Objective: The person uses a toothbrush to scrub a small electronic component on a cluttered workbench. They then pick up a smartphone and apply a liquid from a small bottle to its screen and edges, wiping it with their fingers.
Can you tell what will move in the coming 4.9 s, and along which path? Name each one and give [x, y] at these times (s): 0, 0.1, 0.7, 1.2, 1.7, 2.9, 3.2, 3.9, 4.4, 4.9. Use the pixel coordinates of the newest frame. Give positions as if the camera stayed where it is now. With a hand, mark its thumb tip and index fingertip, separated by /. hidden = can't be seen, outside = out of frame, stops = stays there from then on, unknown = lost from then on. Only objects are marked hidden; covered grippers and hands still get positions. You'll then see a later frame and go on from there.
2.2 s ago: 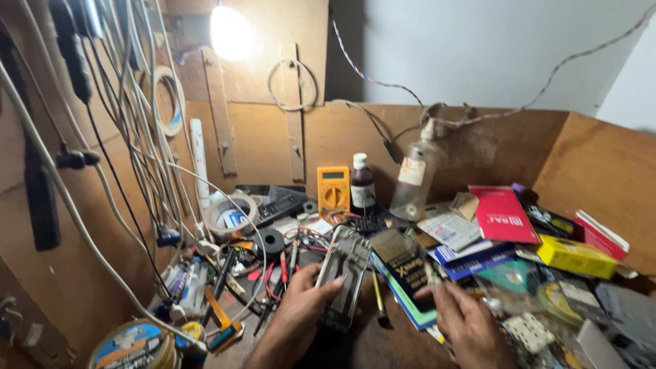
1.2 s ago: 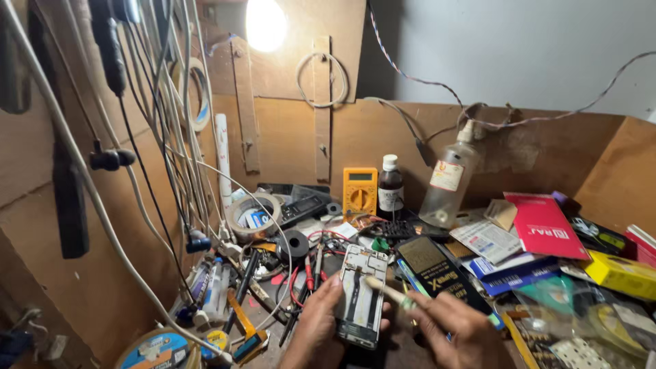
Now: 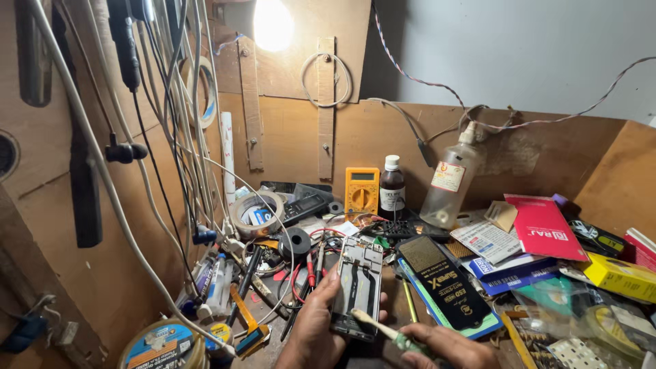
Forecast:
disassembled smartphone frame: [358, 288] [356, 285] [347, 281] [353, 277] [350, 277] [350, 287] [357, 293] stops
green and white toothbrush: [399, 338] [409, 324] [387, 334] [377, 344] [362, 343] [392, 325] [402, 303] [382, 275] [389, 275] [407, 275]
left hand: [338, 273]/[358, 259] [333, 272]/[355, 256] [319, 270]/[351, 258] [324, 269]/[350, 255] [323, 269]/[350, 253] [328, 274]/[352, 259] [332, 273]/[359, 258] [333, 270]/[375, 276] stops
right hand: [406, 351]/[405, 325] [414, 344]/[417, 325] [382, 335]/[387, 311] [388, 335]/[392, 306] [384, 335]/[388, 306] [414, 317]/[410, 290] [403, 318]/[403, 292] [403, 280]/[406, 253] [400, 282]/[396, 256] [414, 287]/[411, 269]

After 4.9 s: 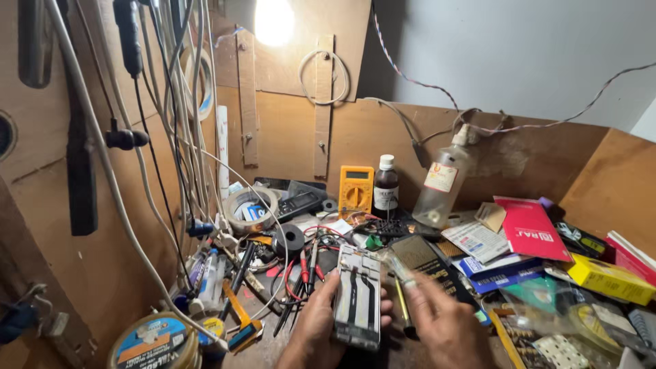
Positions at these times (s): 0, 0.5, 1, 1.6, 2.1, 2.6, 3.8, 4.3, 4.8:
disassembled smartphone frame: [358, 297] [360, 300] [360, 300] [357, 304] [359, 304] [357, 296] [344, 295] [340, 287] [330, 282]
green and white toothbrush: [405, 278] [425, 279] [428, 273] [384, 272] [367, 295] [371, 298] [388, 344] [420, 335] [374, 344]
left hand: [334, 270]/[373, 279] [335, 274]/[370, 278] [335, 273]/[376, 282] [320, 267]/[377, 283] [308, 265]/[365, 274] [307, 263]/[370, 277] [309, 269]/[365, 275] [299, 265]/[344, 262] [292, 265]/[344, 265]
right hand: [412, 290]/[409, 272] [411, 294]/[413, 269] [420, 289]/[424, 269] [395, 278]/[390, 256] [382, 317]/[374, 282] [388, 324]/[373, 287] [407, 340]/[395, 317] [392, 343]/[388, 329] [389, 340]/[389, 337]

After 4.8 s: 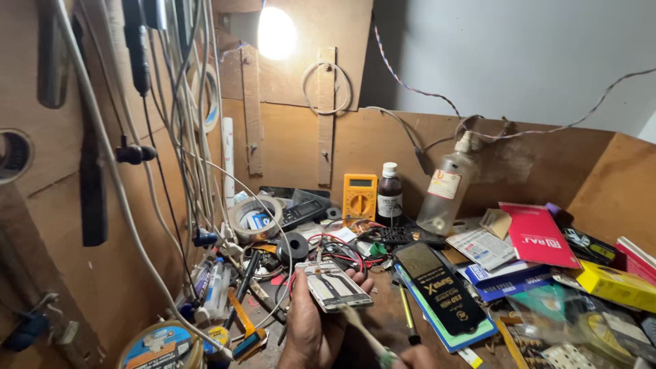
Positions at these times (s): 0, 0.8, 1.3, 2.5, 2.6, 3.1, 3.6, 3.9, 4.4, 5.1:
disassembled smartphone frame: [332, 286] [339, 290] [348, 293] [365, 299] [369, 306] [383, 307] [385, 309] [380, 310] [364, 297] [357, 296]
green and white toothbrush: [378, 348] [429, 318] [405, 346] [399, 310] [403, 325] [433, 269] [446, 267] [456, 292] [416, 315] [385, 334]
left hand: [295, 270]/[346, 270] [348, 290]/[351, 264] [349, 286]/[358, 273] [363, 300]/[363, 264] [368, 307]/[371, 265] [382, 311]/[371, 265] [382, 311]/[370, 267] [377, 310]/[368, 268] [346, 281]/[362, 276] [331, 276]/[360, 270]
right hand: [393, 344]/[392, 341] [432, 331]/[437, 332] [416, 341]/[408, 314] [415, 330]/[398, 299] [412, 334]/[393, 305] [435, 276]/[427, 258] [443, 277]/[431, 259] [451, 295]/[446, 271] [424, 327]/[421, 297] [395, 344]/[387, 312]

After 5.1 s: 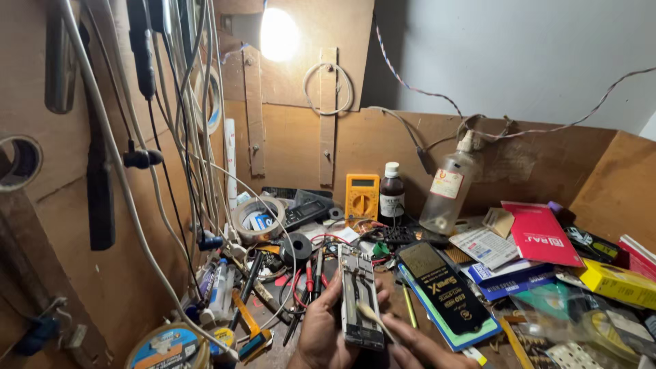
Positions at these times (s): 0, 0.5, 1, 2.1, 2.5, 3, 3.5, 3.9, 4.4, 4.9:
disassembled smartphone frame: [360, 296] [356, 294] [362, 289] [348, 287] [349, 283] [349, 282] [339, 286] [340, 288] [345, 284] [359, 248]
green and white toothbrush: [387, 333] [372, 352] [447, 342] [395, 342] [407, 339] [415, 342] [407, 339] [367, 335] [389, 321] [400, 272]
left hand: [334, 277]/[362, 270] [339, 283]/[347, 265] [335, 271]/[355, 271] [331, 276]/[351, 269] [332, 276]/[352, 264] [323, 272]/[344, 255] [317, 270]/[352, 269] [316, 268]/[348, 274] [324, 259]/[357, 263] [330, 229]/[364, 231]
right hand: [398, 343]/[390, 312] [411, 340]/[403, 307] [414, 344]/[408, 309] [399, 344]/[421, 312] [413, 345]/[410, 320] [431, 350]/[431, 320] [410, 357]/[409, 329] [361, 342]/[358, 309] [410, 329]/[412, 294] [401, 289]/[403, 259]

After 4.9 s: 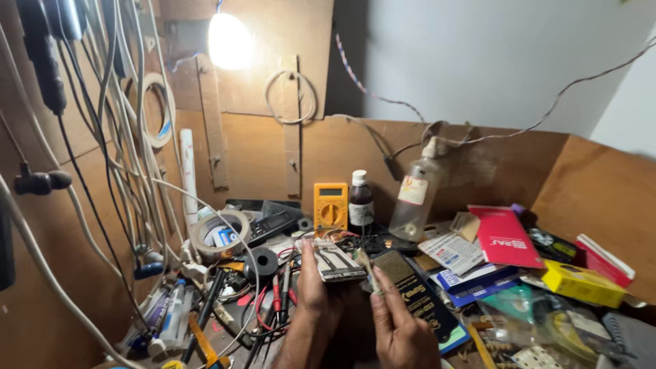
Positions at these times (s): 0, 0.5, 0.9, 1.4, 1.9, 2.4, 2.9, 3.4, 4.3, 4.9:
disassembled smartphone frame: [333, 260] [334, 261] [334, 273] [331, 279] [334, 283] [332, 286] [332, 288] [329, 296] [330, 301] [338, 300]
green and white toothbrush: [375, 284] [362, 303] [358, 312] [361, 325] [365, 343] [360, 349] [364, 358] [379, 361] [384, 355] [371, 364]
left hand: [302, 242]/[338, 242] [308, 244]/[339, 244] [307, 250]/[342, 253] [310, 254]/[343, 252] [308, 258]/[344, 261] [305, 260]/[344, 263] [305, 266]/[340, 261] [306, 273]/[338, 266] [306, 278]/[340, 281] [313, 275]/[351, 284]
right hand: [376, 302]/[378, 271] [366, 323]/[369, 287] [361, 331]/[366, 313] [361, 338]/[370, 325] [360, 353]/[369, 341] [358, 365]/[368, 352] outside/[377, 366] outside outside outside/[389, 368]

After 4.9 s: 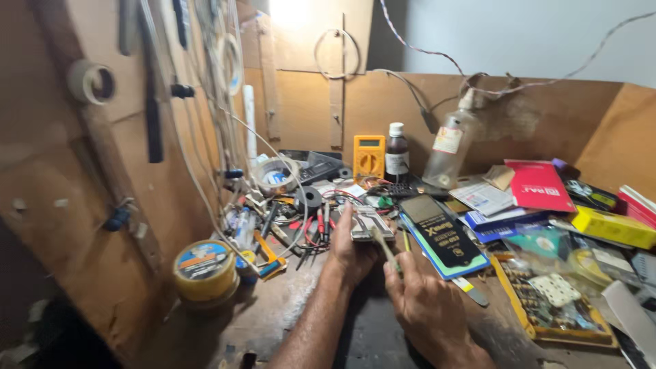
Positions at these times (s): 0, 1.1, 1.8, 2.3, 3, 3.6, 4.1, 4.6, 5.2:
disassembled smartphone frame: [366, 222] [376, 216] [376, 223] [376, 246] [387, 254] [367, 226] [370, 226] [375, 221] [375, 225]
green and white toothbrush: [391, 257] [416, 252] [409, 257] [412, 296] [424, 312] [417, 261] [397, 275] [387, 262] [385, 263]
left hand: [347, 203]/[378, 211] [353, 200]/[388, 204] [353, 203]/[386, 208] [347, 227]/[389, 232] [359, 237]/[401, 246] [336, 219]/[382, 216] [342, 214]/[387, 214] [346, 210]/[394, 214] [347, 214]/[393, 216]
right hand: [394, 262]/[405, 263] [416, 257]/[423, 257] [404, 262]/[413, 260] [409, 306]/[415, 294] [420, 323]/[430, 304] [410, 269]/[413, 245] [394, 276]/[389, 245] [395, 272]/[388, 240] [388, 274]/[384, 239]

